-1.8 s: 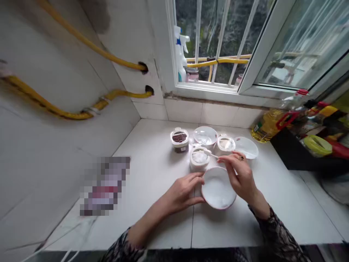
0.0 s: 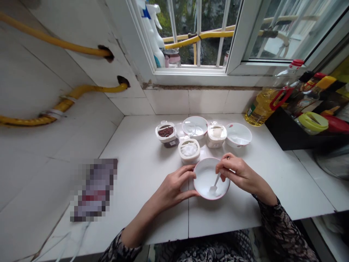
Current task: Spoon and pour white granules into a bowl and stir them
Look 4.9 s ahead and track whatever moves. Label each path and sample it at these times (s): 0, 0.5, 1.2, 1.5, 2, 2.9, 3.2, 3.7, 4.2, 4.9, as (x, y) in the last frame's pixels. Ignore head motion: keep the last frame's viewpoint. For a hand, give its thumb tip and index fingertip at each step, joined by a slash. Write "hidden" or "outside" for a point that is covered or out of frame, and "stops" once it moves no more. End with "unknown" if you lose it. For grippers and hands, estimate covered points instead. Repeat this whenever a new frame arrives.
small white plastic spoon: (216, 182) (215, 179) (204, 143) (198, 147) (210, 178) (211, 176) (209, 182) (209, 181) (211, 164) (198, 149)
right hand: (219, 168)/(215, 176) (219, 163)/(217, 171) (217, 144)/(213, 145) (211, 152)/(203, 154) (215, 165)/(213, 173) (215, 163)/(213, 171) (213, 168)/(210, 177) (213, 167)/(210, 176) (219, 152)/(218, 156) (213, 153)/(204, 154)

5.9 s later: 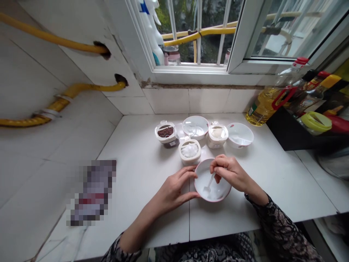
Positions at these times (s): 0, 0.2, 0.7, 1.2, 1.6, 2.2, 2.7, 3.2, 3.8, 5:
small white plastic spoon: (210, 182) (212, 178) (209, 159) (198, 147) (215, 177) (213, 185) (214, 176) (215, 170) (215, 166) (186, 154)
right hand: (216, 168)/(212, 176) (217, 164)/(215, 172) (221, 150)/(218, 152) (213, 155)/(200, 154) (221, 164)/(217, 172) (217, 172)/(214, 181) (220, 161)/(218, 166) (221, 157)/(219, 160) (221, 155)/(220, 158) (200, 157)/(189, 157)

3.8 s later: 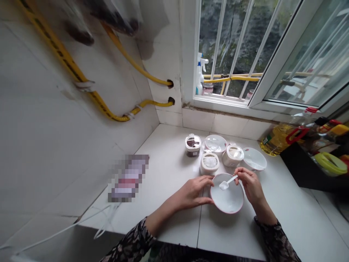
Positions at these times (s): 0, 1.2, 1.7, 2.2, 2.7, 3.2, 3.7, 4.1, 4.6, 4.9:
small white plastic spoon: (230, 180) (210, 163) (215, 160) (230, 187) (226, 193) (226, 192) (227, 191) (225, 194) (227, 176) (222, 160)
right hand: (237, 172)/(235, 175) (220, 168)/(213, 165) (225, 166)/(220, 162) (236, 179)/(231, 184) (229, 184)/(226, 191) (230, 186)/(225, 194) (232, 184)/(227, 191) (230, 186)/(226, 193) (237, 169)/(233, 172) (233, 167)/(225, 163)

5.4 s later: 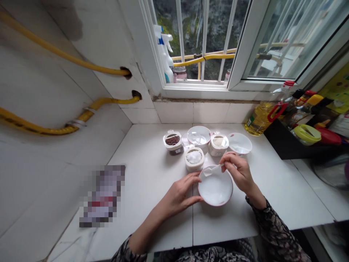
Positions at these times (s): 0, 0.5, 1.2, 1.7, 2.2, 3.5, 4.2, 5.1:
small white plastic spoon: (215, 168) (219, 187) (219, 186) (218, 177) (209, 154) (216, 190) (217, 177) (204, 155)
right hand: (225, 161)/(219, 166) (221, 175)/(220, 184) (222, 175)/(221, 185) (226, 165)/(223, 170) (222, 157)/(216, 156) (219, 179)/(218, 188) (224, 166)/(222, 170) (217, 162)/(204, 160)

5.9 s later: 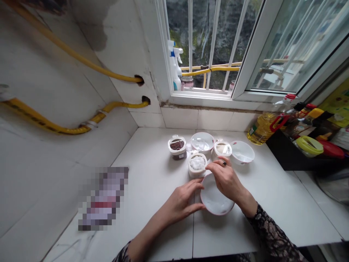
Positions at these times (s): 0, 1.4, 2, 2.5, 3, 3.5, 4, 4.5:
small white plastic spoon: (204, 167) (208, 162) (219, 195) (221, 190) (219, 176) (206, 163) (218, 181) (214, 193)
right hand: (217, 170)/(204, 169) (221, 166)/(215, 167) (222, 185)/(220, 193) (227, 177)/(225, 183) (228, 167)/(225, 170) (218, 167)/(206, 168) (226, 174)/(221, 180) (219, 183)/(216, 190)

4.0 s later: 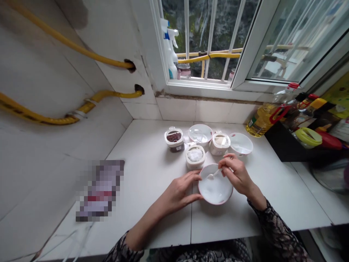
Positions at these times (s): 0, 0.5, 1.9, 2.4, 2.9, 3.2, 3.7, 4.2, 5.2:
small white plastic spoon: (216, 172) (212, 184) (206, 153) (211, 157) (218, 184) (217, 185) (216, 185) (217, 185) (204, 152)
right hand: (224, 166)/(219, 171) (217, 174)/(213, 181) (218, 156)/(209, 158) (225, 156)/(220, 158) (221, 175)/(219, 182) (223, 172)/(220, 180) (220, 174)/(218, 182) (221, 173)/(221, 182) (217, 158)/(205, 158)

